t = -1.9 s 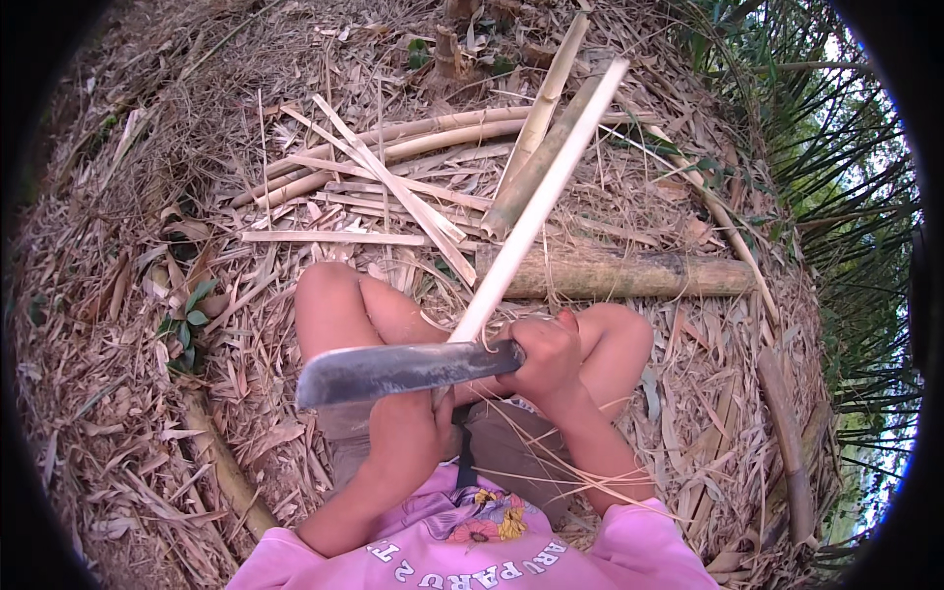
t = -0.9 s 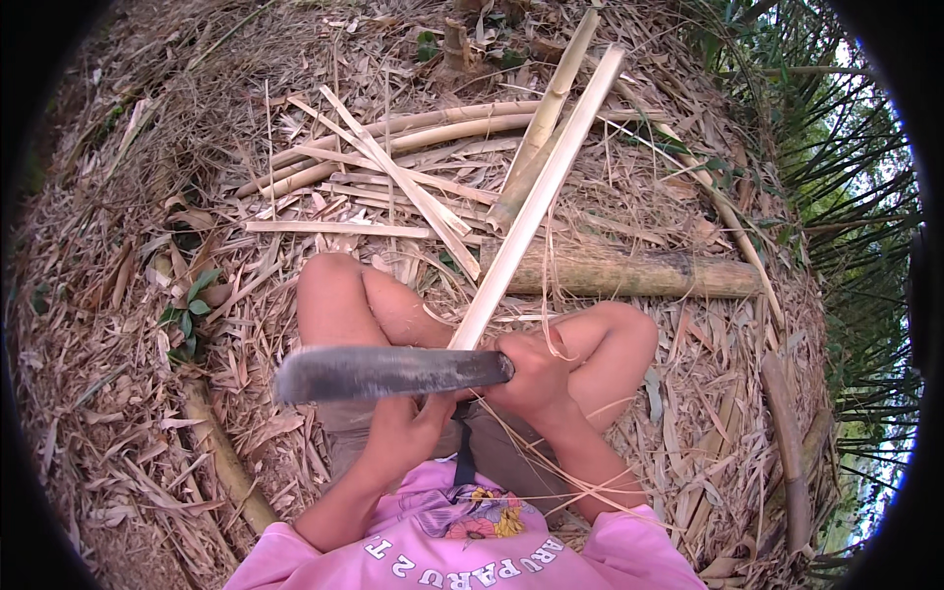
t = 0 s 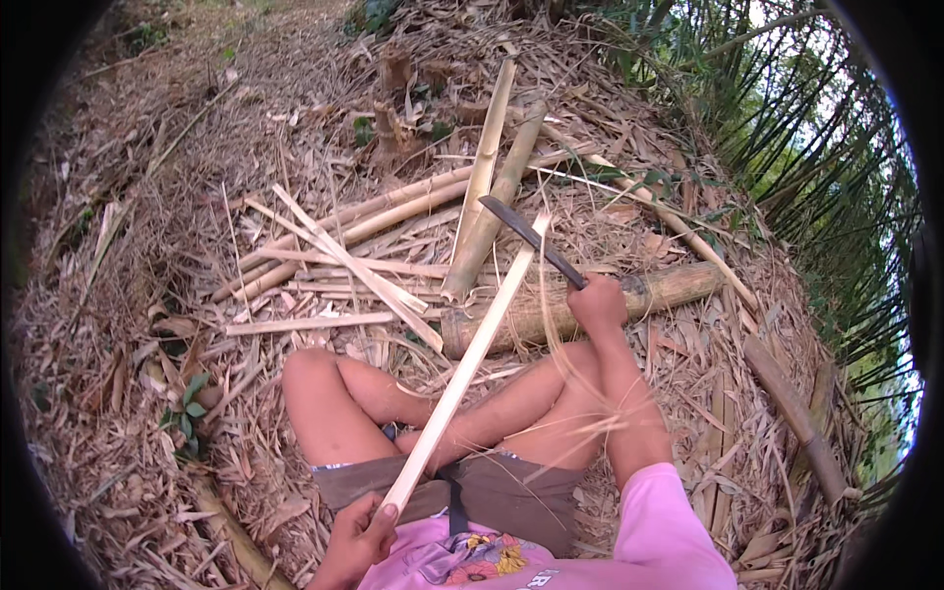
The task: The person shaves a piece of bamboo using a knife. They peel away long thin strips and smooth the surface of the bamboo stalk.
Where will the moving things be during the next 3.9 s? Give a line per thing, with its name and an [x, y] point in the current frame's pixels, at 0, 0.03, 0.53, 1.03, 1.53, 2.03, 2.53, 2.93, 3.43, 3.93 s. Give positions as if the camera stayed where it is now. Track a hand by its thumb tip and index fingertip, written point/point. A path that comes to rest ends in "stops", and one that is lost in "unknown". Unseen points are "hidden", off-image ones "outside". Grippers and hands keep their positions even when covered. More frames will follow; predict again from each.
long knife with red handle: [543, 248] [541, 248] [542, 269] [479, 289] [479, 291] [450, 303] [368, 417] [432, 317] [414, 362] [406, 384]
long flat bamboo strip: [466, 369] [464, 369] [366, 384] [387, 297] [363, 290] [390, 315] [421, 327] [419, 347] [430, 334] [435, 314]
left hand: [395, 500]/[397, 513] [391, 500]/[392, 513] [336, 497]/[340, 506] [358, 411]/[363, 418] [344, 409]/[350, 416] [377, 411]/[379, 428] [416, 436]/[408, 439] [411, 470]/[398, 480] [407, 466]/[392, 477] [404, 482]/[391, 492]
right hand: [566, 294]/[572, 298] [568, 287]/[573, 292] [541, 287]/[547, 294] [513, 307]/[521, 309] [511, 309]/[519, 310] [483, 320]/[486, 317] [423, 406]/[440, 399] [472, 355]/[484, 350] [470, 374]/[482, 369] [476, 359]/[480, 356]

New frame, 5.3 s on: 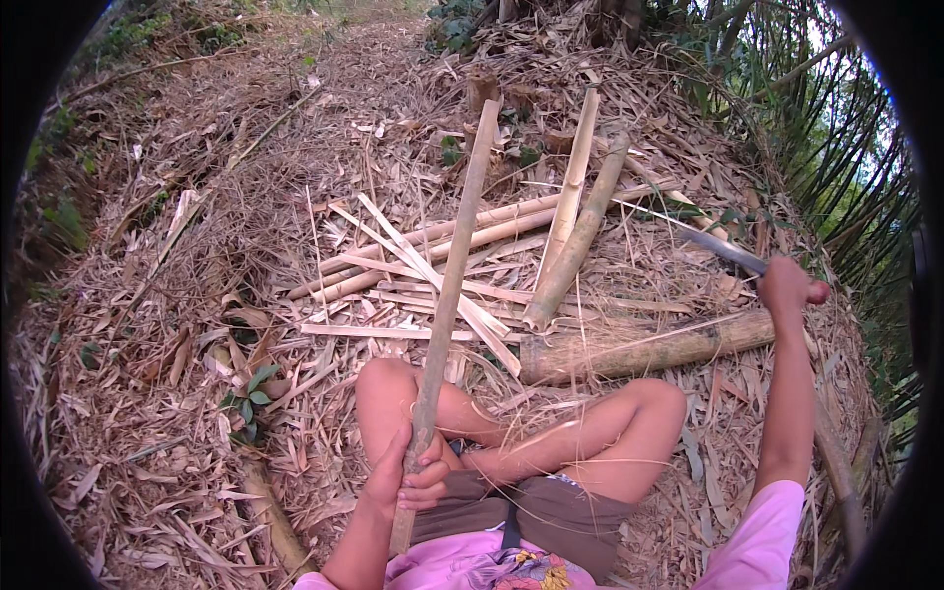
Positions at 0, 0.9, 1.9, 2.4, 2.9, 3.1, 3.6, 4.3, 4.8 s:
long knife with red handle: [737, 257] [430, 429] [425, 439] [466, 376] [467, 375] [438, 434] [470, 390] [490, 356] [595, 289]
long flat bamboo strip: [444, 322] [497, 332] [493, 347] [499, 349] [487, 352] [496, 366] [475, 382] [471, 425] [428, 356]
left hand: [401, 418]/[417, 463] [464, 426]/[474, 464] [468, 451]/[469, 461] [460, 467]/[458, 486] [448, 478]/[435, 487] [453, 492]/[441, 501] [438, 504]/[422, 511] [426, 533]/[424, 530] [395, 451]/[434, 471]
right hand: [769, 278]/[773, 277] [496, 442]/[521, 438] [497, 438]/[515, 431] [533, 379]/[542, 382] [531, 378]/[541, 379] [517, 398]/[529, 396] [532, 378]/[540, 375] [557, 349]/[567, 346] [593, 321]/[598, 332]

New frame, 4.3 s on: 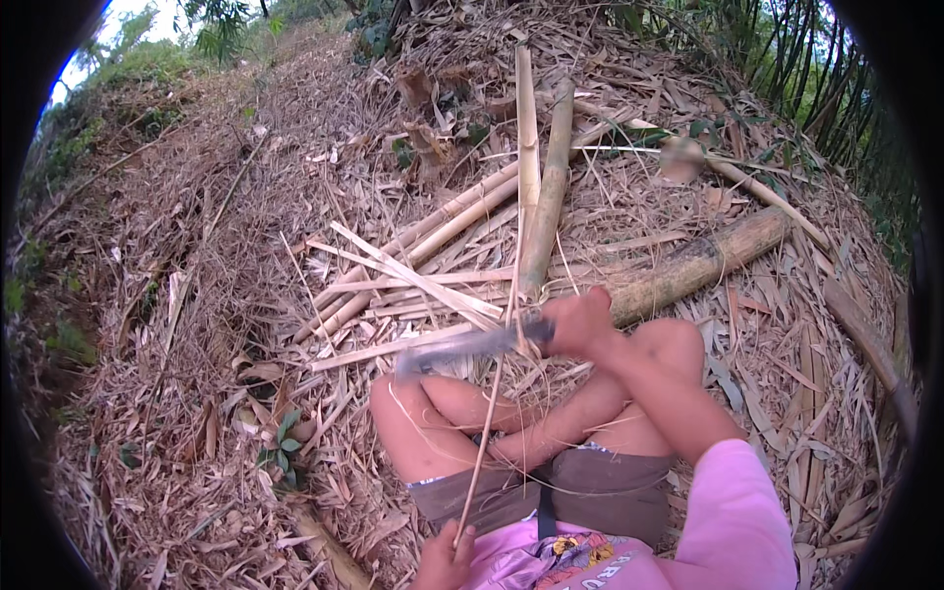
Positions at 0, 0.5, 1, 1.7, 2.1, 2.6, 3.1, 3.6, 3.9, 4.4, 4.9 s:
long knife with red handle: [490, 342] [581, 243] [562, 265] [541, 260] [506, 313] [460, 422] [481, 367] [489, 381] [496, 353] [486, 390] [490, 395]
long flat bamboo strip: [488, 416] [420, 362] [358, 332] [362, 340] [421, 287] [493, 302] [496, 338] [523, 346] [495, 335] [503, 347] [510, 367]
left hand: [469, 533]/[469, 530] [414, 462]/[456, 473] [360, 392]/[404, 393] [367, 403]/[407, 402] [441, 397]/[450, 397] [486, 426]/[497, 430] [490, 448]/[502, 463] [497, 470]/[506, 487] [481, 469]/[488, 486] [491, 468]/[493, 483] [485, 487]/[484, 506]
right hand: [555, 316]/[565, 309] [588, 276]/[598, 285] [574, 286]/[583, 291] [571, 288]/[582, 292] [531, 341]/[546, 337] [520, 376]/[531, 373] [533, 356]/[542, 349] [559, 350]/[569, 350] [563, 348]/[569, 347] [552, 381]/[554, 374] [550, 353]/[555, 348]

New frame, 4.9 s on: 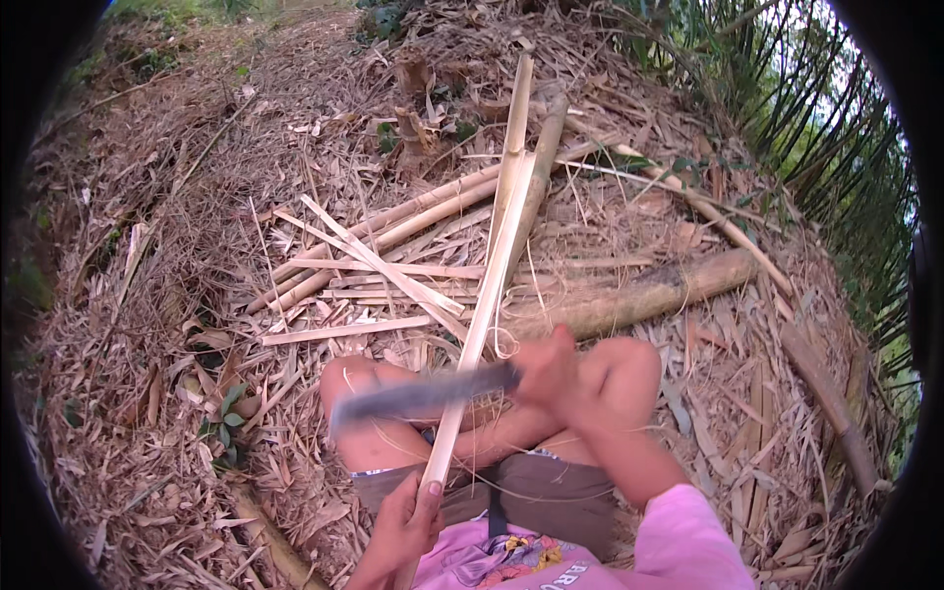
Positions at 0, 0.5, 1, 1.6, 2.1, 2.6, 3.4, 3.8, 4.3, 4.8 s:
long knife with red handle: [443, 391] [488, 264] [486, 244] [517, 241] [590, 229] [637, 290] [618, 292] stops
long flat bamboo strip: [468, 364] [454, 393] [444, 385] [402, 368] [433, 372] [466, 347] [456, 374] [452, 367] [402, 325] [439, 308]
left hand: [435, 484]/[432, 503] [418, 516]/[422, 526] [409, 516]/[413, 526] [389, 473]/[397, 490] [420, 449]/[430, 459] [450, 430]/[457, 437] [437, 433]/[459, 433] [434, 426]/[458, 422] [419, 413]/[403, 393] [431, 406]/[428, 404]
right hand: [507, 355]/[512, 351] [524, 306]/[534, 306] [519, 273]/[534, 275] [533, 277]/[545, 287] [573, 263]/[569, 284] [619, 298]/[621, 311] [605, 301]/[607, 314] [605, 301]/[607, 314] [606, 302]/[608, 316] [580, 326]/[572, 346]

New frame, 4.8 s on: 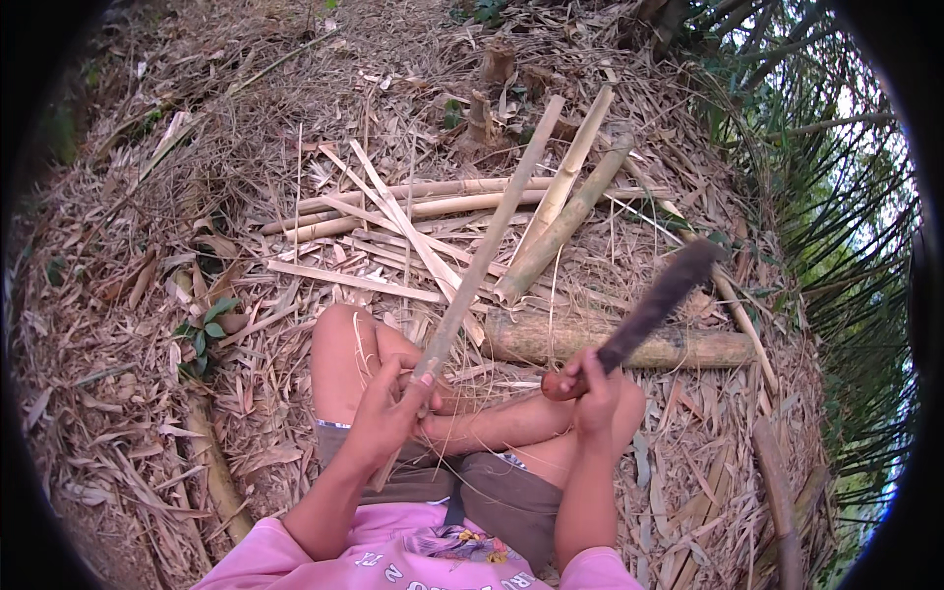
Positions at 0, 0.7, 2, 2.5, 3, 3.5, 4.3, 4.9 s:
long knife with red handle: [637, 327] [441, 367] [432, 403] [421, 435] [476, 370] [465, 374] [525, 288] [534, 286]
long flat bamboo strip: [469, 288] [485, 314] [527, 323] [518, 323] [475, 339] [490, 343] [474, 374] [443, 404]
left hand: [430, 378]/[427, 376] [430, 391]/[452, 380] [455, 413]/[466, 433] [453, 431]/[458, 451] [426, 435]/[421, 460] [439, 442]/[441, 458] [403, 471]/[400, 485] [370, 499]/[365, 518]
right hand: [590, 350]/[577, 367] [475, 408]/[483, 403] [477, 433]/[498, 419] [463, 454]/[503, 425] [496, 404]/[537, 397] [487, 410]/[533, 409] [542, 323]/[562, 338] [540, 312]/[559, 330]

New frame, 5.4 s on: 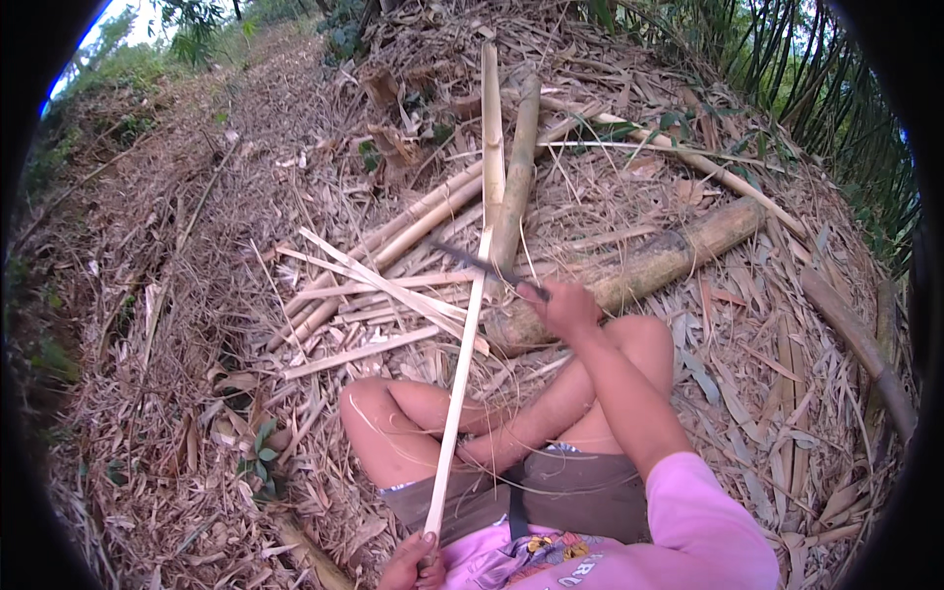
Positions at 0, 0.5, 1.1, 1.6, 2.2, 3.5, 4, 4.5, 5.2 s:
long knife with red handle: [501, 273] [535, 228] [495, 298] [439, 475] [436, 478] [436, 463] [435, 481] [534, 277] [426, 466]
long flat bamboo strip: [454, 410] [433, 412] [471, 357] [466, 382] [472, 381] [470, 364] [472, 362] [452, 391] [458, 362]
left hand: [424, 532]/[428, 556] [420, 528]/[427, 543] [452, 446]/[477, 452] [452, 477]/[476, 496] [467, 481]/[484, 493] [472, 473]/[488, 493] [477, 478]/[482, 481] [449, 507]/[463, 517] [466, 463]/[483, 472]
right hand: [520, 292]/[546, 300] [553, 263]/[561, 293] [518, 316]/[548, 321] [470, 491]/[505, 467] [471, 493]/[505, 458] [470, 474]/[508, 444] [473, 486]/[502, 444] [556, 290]/[582, 306] [467, 478]/[512, 437]

